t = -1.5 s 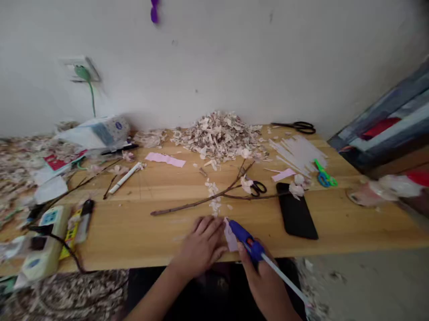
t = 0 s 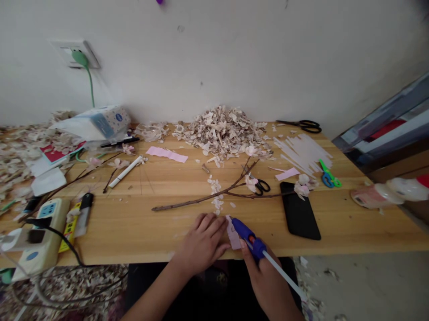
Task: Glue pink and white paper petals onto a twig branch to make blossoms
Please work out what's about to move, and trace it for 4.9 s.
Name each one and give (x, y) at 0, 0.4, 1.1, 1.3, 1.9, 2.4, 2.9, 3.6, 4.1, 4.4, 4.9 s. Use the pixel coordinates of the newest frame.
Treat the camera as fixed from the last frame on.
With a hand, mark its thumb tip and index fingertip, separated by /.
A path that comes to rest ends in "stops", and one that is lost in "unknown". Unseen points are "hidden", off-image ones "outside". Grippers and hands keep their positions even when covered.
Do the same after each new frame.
blue hot glue gun: (250, 239) (251, 239) (251, 240) (253, 242) (254, 246) (253, 246) (257, 250) (256, 251) (257, 252) (258, 253) (262, 263)
right hand: (245, 243)/(243, 238) (246, 245)/(244, 240) (245, 245)/(243, 243) (246, 248)/(245, 243) (248, 251)/(247, 245) (247, 251)/(246, 244) (250, 254)/(249, 249) (248, 255)/(247, 250) (250, 256)/(249, 252) (250, 257)/(249, 253) (254, 269)/(252, 262)

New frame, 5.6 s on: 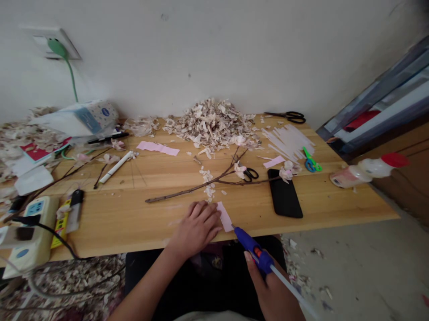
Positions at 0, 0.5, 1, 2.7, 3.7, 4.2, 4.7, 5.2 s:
blue hot glue gun: (255, 251) (256, 248) (248, 237) (206, 277) (116, 192) (118, 181) stops
pink fringed paper strip: (225, 217) (225, 217) (225, 217) (225, 217) (225, 217) (225, 220) (229, 226) (231, 226)
left hand: (219, 228)/(222, 214) (220, 228)/(222, 214) (220, 229)/(221, 214) (200, 308)/(208, 269) (120, 203)/(116, 204) (123, 190)/(118, 192) (118, 214)/(94, 201) (215, 236)/(224, 222)
right hand: (247, 256)/(249, 261) (249, 250)/(248, 248) (242, 242)/(241, 237) (199, 288)/(205, 258) (236, 241)/(227, 231) (238, 245)/(230, 235) (247, 246)/(236, 240) (236, 251)/(235, 250)

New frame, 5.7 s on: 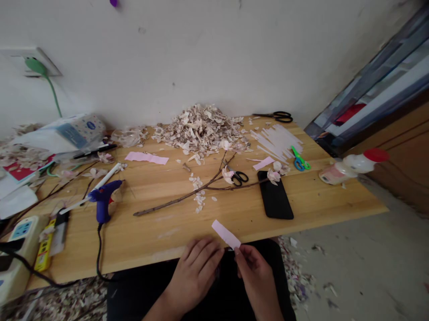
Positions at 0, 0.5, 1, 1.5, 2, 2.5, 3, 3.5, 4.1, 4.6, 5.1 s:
pink fringed paper strip: (227, 235) (295, 233) (311, 231) (329, 237) (327, 241) (319, 241) (319, 243) (312, 242) (320, 251) (318, 251) (336, 260)
twig branch with paper blossoms: (205, 186) (205, 186) (200, 188) (178, 191) (172, 210) (174, 214) (176, 216) stops
left hand: (211, 263)/(224, 251) (251, 198)/(255, 187) (262, 186)/(263, 186) (255, 202)/(259, 200) (247, 230)/(259, 215) (248, 235)/(260, 221) (249, 238)/(263, 227) (250, 239)/(263, 229) stops
right hand: (236, 248)/(235, 253) (298, 241)/(301, 239) (322, 236)/(316, 229) (336, 238)/(325, 229) (334, 243)/(324, 236) (325, 240)/(315, 232) (326, 243)/(311, 232) (322, 248)/(308, 240) (328, 250)/(319, 240) (327, 253)/(316, 241) (348, 265)/(337, 254)

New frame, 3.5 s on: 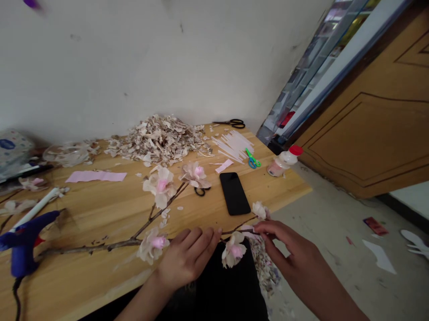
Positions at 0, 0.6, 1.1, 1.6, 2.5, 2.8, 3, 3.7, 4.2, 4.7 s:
pink fringed paper strip: (253, 234) (261, 240) (259, 240) (271, 244) (267, 256) (273, 247) (267, 248) (263, 257) (261, 253) (263, 253)
left hand: (209, 245)/(220, 232) (209, 245)/(220, 232) (210, 246)/(220, 233) (209, 247)/(220, 234) (210, 250)/(221, 238) (211, 254)/(222, 240) (211, 254)/(222, 241) (210, 255)/(222, 242) (211, 253)/(222, 240) (211, 252)/(222, 240)
right hand: (264, 237)/(254, 232) (269, 237)/(263, 230) (268, 240)/(260, 231) (281, 246)/(276, 239) (278, 249)/(266, 250) (289, 246)/(274, 240) (281, 250)/(264, 243) (265, 253)/(255, 249) (278, 254)/(267, 243) (265, 251)/(261, 238)

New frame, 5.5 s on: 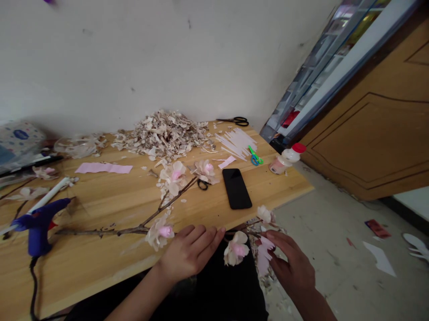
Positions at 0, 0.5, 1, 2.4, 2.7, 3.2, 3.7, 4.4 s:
pink fringed paper strip: (264, 254) (257, 251) (258, 247) (262, 254) (264, 256) (259, 253) (258, 250) (261, 248)
right hand: (269, 247)/(261, 237) (265, 250)/(259, 239) (269, 249)/(260, 239) (268, 252)/(259, 246) (268, 247)/(259, 244) (265, 248)/(258, 243) (269, 248)/(263, 246) (265, 243)/(269, 243)

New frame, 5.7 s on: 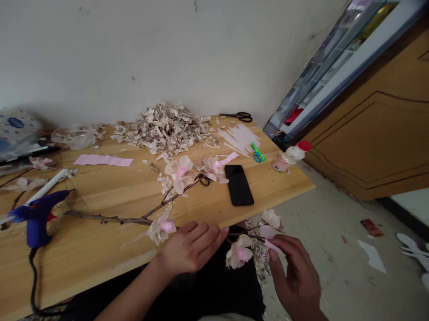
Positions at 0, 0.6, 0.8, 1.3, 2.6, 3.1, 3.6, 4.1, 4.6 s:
pink fringed paper strip: (270, 239) (269, 246) (270, 247) (269, 249) (268, 238) (268, 237) (267, 244) (271, 246) (268, 249)
right hand: (271, 251)/(269, 241) (266, 251)/(266, 246) (268, 251)/(267, 246) (270, 254)/(265, 244) (270, 254)/(265, 236) (275, 250)/(267, 237) (273, 253)/(265, 243) (267, 250)/(265, 243) (279, 247)/(270, 240)

